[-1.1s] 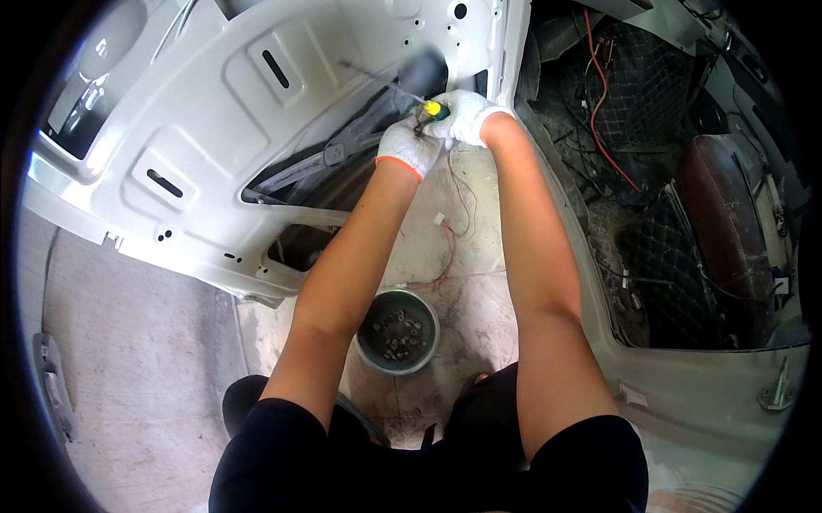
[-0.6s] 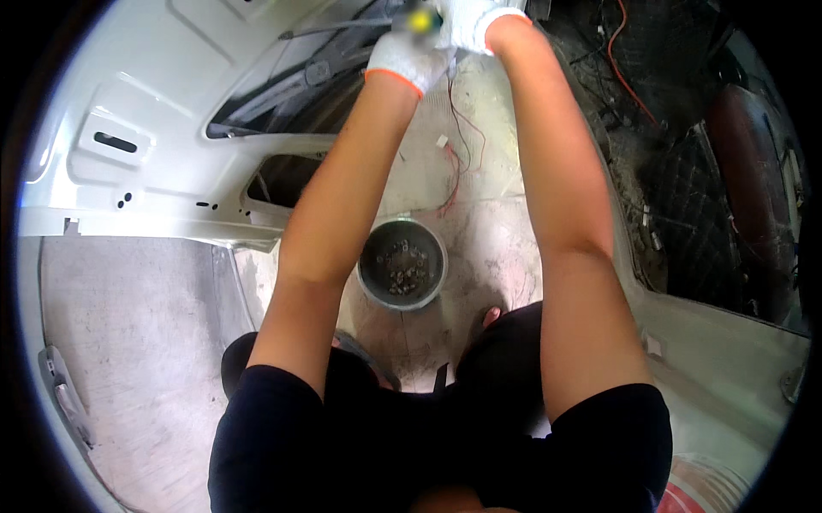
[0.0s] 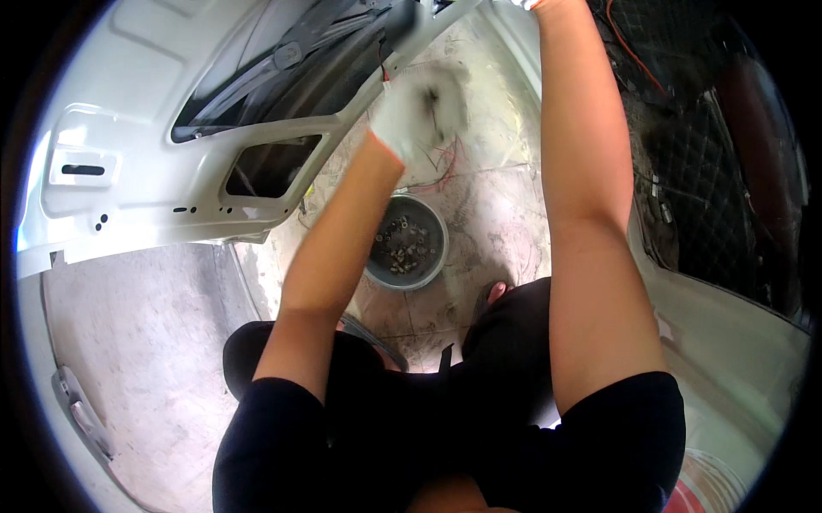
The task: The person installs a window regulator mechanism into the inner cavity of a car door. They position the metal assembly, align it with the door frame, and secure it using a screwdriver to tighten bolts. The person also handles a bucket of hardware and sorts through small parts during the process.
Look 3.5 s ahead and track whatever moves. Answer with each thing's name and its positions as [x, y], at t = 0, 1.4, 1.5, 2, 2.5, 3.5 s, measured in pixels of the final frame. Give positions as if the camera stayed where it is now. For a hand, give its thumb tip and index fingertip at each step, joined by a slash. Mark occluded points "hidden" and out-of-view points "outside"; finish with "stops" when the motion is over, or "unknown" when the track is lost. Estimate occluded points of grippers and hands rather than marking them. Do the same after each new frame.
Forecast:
metal window regulator: [288, 54] [288, 54] [288, 54] [296, 47] [289, 44] outside
left hand: [454, 89]/[453, 94] [380, 49]/[393, 41] [368, 24]/[380, 18] [389, 2]/[390, 3] outside outside

